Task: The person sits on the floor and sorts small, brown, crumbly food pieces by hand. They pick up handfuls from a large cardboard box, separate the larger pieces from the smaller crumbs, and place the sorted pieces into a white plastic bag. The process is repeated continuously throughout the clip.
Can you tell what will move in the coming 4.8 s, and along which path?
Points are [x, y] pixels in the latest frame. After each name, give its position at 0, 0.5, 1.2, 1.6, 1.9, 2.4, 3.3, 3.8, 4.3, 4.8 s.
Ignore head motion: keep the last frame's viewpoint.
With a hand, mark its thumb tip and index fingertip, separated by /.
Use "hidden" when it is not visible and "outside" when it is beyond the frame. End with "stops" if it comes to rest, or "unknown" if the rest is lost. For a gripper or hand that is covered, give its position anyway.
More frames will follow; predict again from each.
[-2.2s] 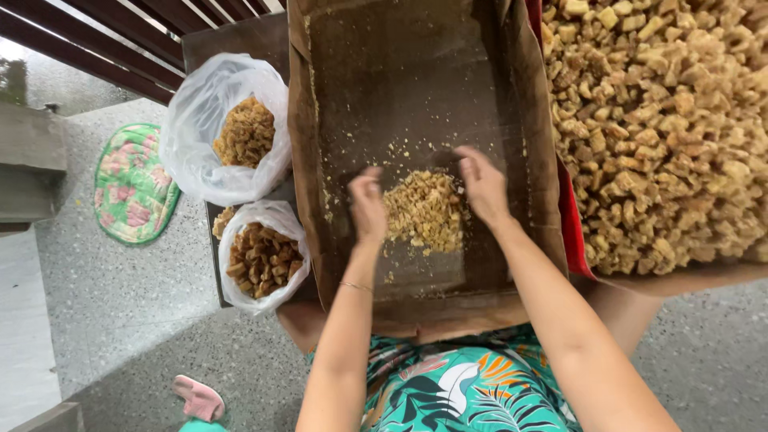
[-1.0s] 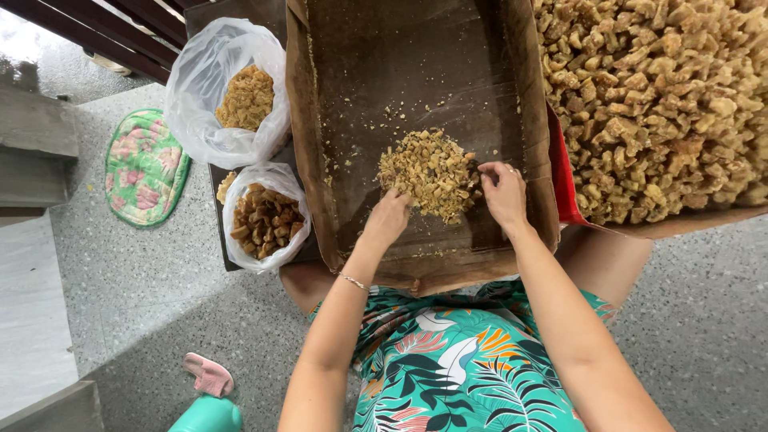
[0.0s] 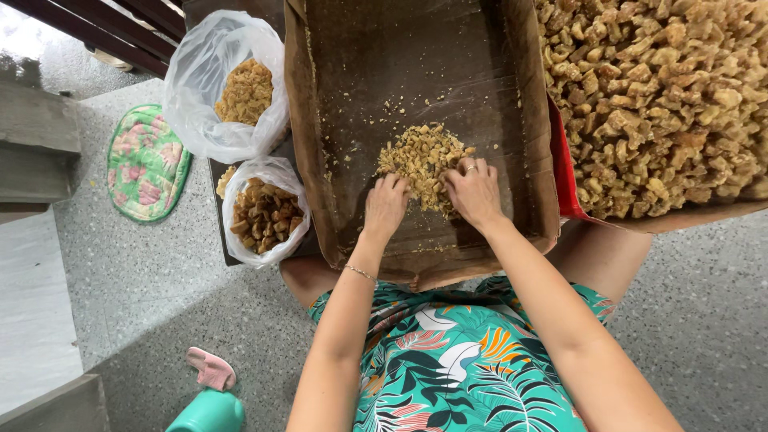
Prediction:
small handful of pale food pieces: hidden hidden hidden hidden hidden hidden hidden [400, 178] [402, 181] [350, 172]
left hand: [408, 195]/[406, 185] [410, 210]/[409, 200] [412, 184]/[418, 179] [422, 177]/[429, 172] [404, 175]/[409, 169] [440, 176]/[440, 171] [432, 151]/[453, 155] [389, 163]/[403, 163] [391, 168]/[405, 167] [339, 160]/[353, 157]
right hand: [447, 185]/[447, 176] [470, 175]/[467, 168] [440, 192]/[444, 191] [453, 160]/[455, 161] [465, 146]/[456, 135] [480, 140]/[474, 136] [449, 165]/[442, 159] [478, 179]/[476, 167] [478, 180]/[471, 174] [471, 143]/[471, 143]

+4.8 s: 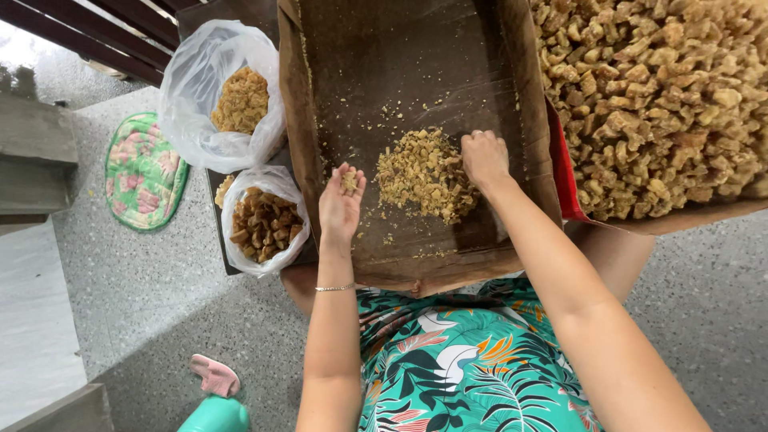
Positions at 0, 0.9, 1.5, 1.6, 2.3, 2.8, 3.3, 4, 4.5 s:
small pile of golden food crumbs: [426, 174] [430, 170] [429, 170] [428, 169] [425, 171] [428, 170] [410, 175] [408, 178] [418, 176]
small handful of pale food pieces: [349, 181] hidden hidden hidden [365, 192] [380, 196] hidden hidden hidden
left hand: [337, 170]/[351, 166] [376, 175]/[379, 171] [391, 195]/[389, 188] [390, 192]/[387, 192] [354, 174]/[367, 174] [367, 185]/[381, 179] [264, 174]/[277, 172] [209, 174]/[217, 173] [259, 160]/[253, 151]
right hand: [470, 148]/[470, 148] [412, 189]/[409, 177] [411, 189]/[411, 185] [411, 181]/[416, 176] [393, 179]/[392, 177] [403, 181]/[400, 175] [400, 168]/[398, 159] [423, 172]/[421, 165] [465, 163]/[464, 149]

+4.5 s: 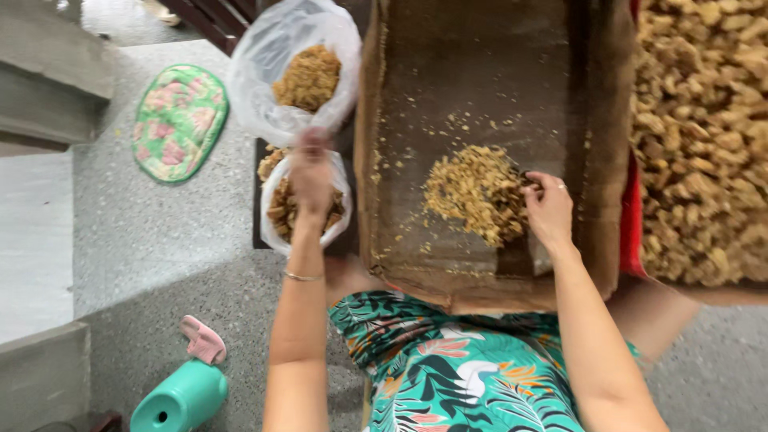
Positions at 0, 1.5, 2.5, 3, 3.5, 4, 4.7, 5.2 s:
small pile of golden food crumbs: [478, 192] [482, 192] [492, 186] [495, 184] [490, 192] [487, 192] [481, 183] [484, 185]
left hand: [326, 143]/[322, 132] [410, 194]/[411, 165] [480, 210]/[490, 204] [513, 198]/[521, 187] [494, 192]/[504, 173] [464, 173]/[481, 159] [483, 202]/[476, 185] [483, 203]/[485, 198]
right hand: [528, 189]/[530, 175] [529, 187]/[527, 175] [529, 199]/[530, 180] [522, 190]/[516, 177] [754, 145]/[765, 133] [553, 191]/[549, 178] [521, 201]/[519, 183] [526, 201]/[526, 191]

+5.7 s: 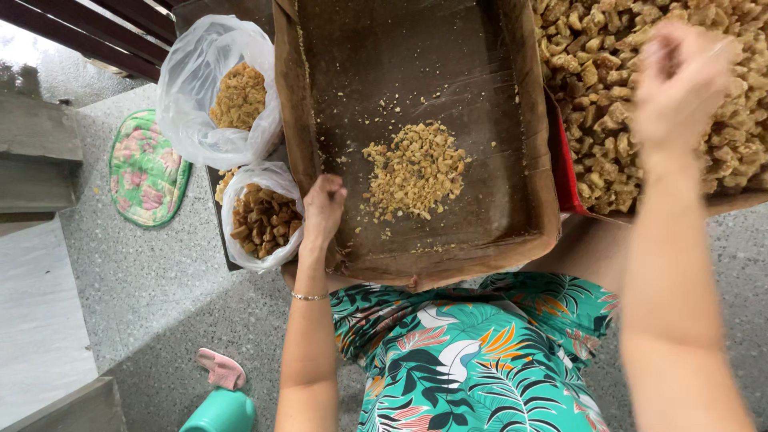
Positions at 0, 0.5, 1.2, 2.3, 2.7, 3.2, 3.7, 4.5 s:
large white plastic bag of golden crumbs: [222, 92] [222, 92] [222, 92] [222, 92] [222, 92] [222, 92] [222, 92] [222, 118]
left hand: [344, 189]/[341, 183] [389, 228]/[371, 209] [379, 161]/[379, 158] [354, 165]/[339, 156] [369, 161]/[341, 151] [335, 140]/[325, 125] [370, 131]/[379, 126] [230, 161]/[207, 147]
right hand: [659, 50]/[651, 47] [406, 170]/[391, 161] [442, 143]/[443, 134] [685, 21]/[690, 12] [480, 132]/[495, 115] [467, 79]/[470, 61] [388, 133]/[383, 130] [238, 86]/[228, 79]

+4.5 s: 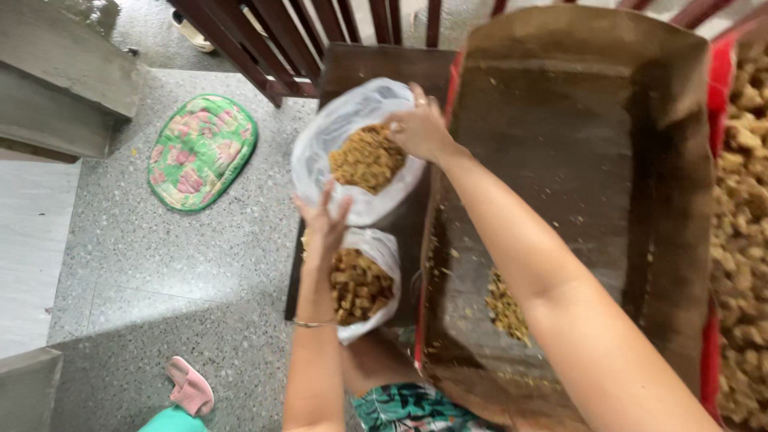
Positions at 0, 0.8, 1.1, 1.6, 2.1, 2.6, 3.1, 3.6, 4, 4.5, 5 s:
large white plastic bag of golden crumbs: [361, 154] [412, 106] [541, 151] [554, 177] stops
left hand: [350, 197]/[333, 175] [339, 163]/[329, 78] [468, 171]/[491, 114] [510, 190]/[530, 147] [474, 239]/[470, 202] [496, 244]/[492, 225] [552, 228]/[559, 221] [533, 186]/[539, 180] [543, 178]/[542, 174] [528, 167]/[525, 175] [531, 166]/[541, 165]
right hand: [393, 133]/[385, 122] [515, 100]/[509, 52] [618, 174]/[630, 137] [567, 185]/[563, 175] [576, 181]/[574, 179] outside [576, 257]/[583, 241] [568, 258]/[576, 244] stops

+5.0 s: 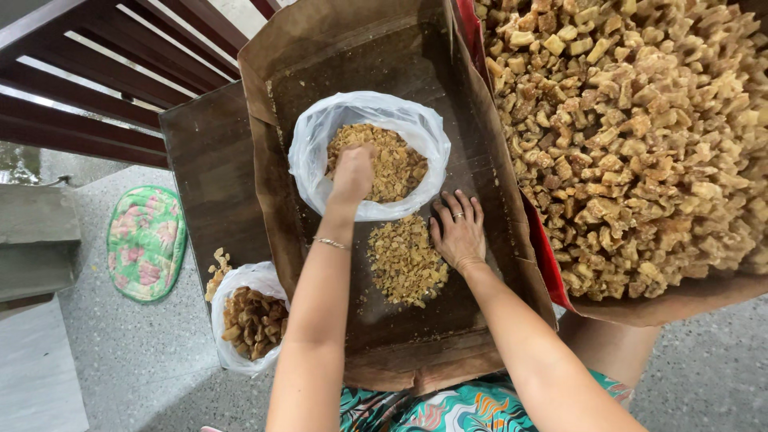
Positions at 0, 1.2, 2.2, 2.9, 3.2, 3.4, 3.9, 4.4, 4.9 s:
small pile of golden food crumbs: [406, 260] [404, 274] [424, 274] [417, 273] [417, 273] [417, 273] [417, 273] [417, 273] [411, 269]
left hand: [367, 157]/[375, 151] [330, 254]/[312, 240] [408, 258]/[395, 236] [343, 273]/[338, 267] [376, 281]/[376, 275] [359, 273]/[361, 265] [373, 278]/[361, 301] [393, 319]/[396, 319] [358, 261]/[354, 249]
right hand: [433, 220]/[437, 204] [426, 252]/[422, 244] [450, 245]/[452, 231] [448, 244]/[453, 232] [448, 244]/[453, 232] [450, 245]/[453, 233] [468, 240]/[468, 236] [449, 312]/[454, 312] [448, 257]/[457, 239]

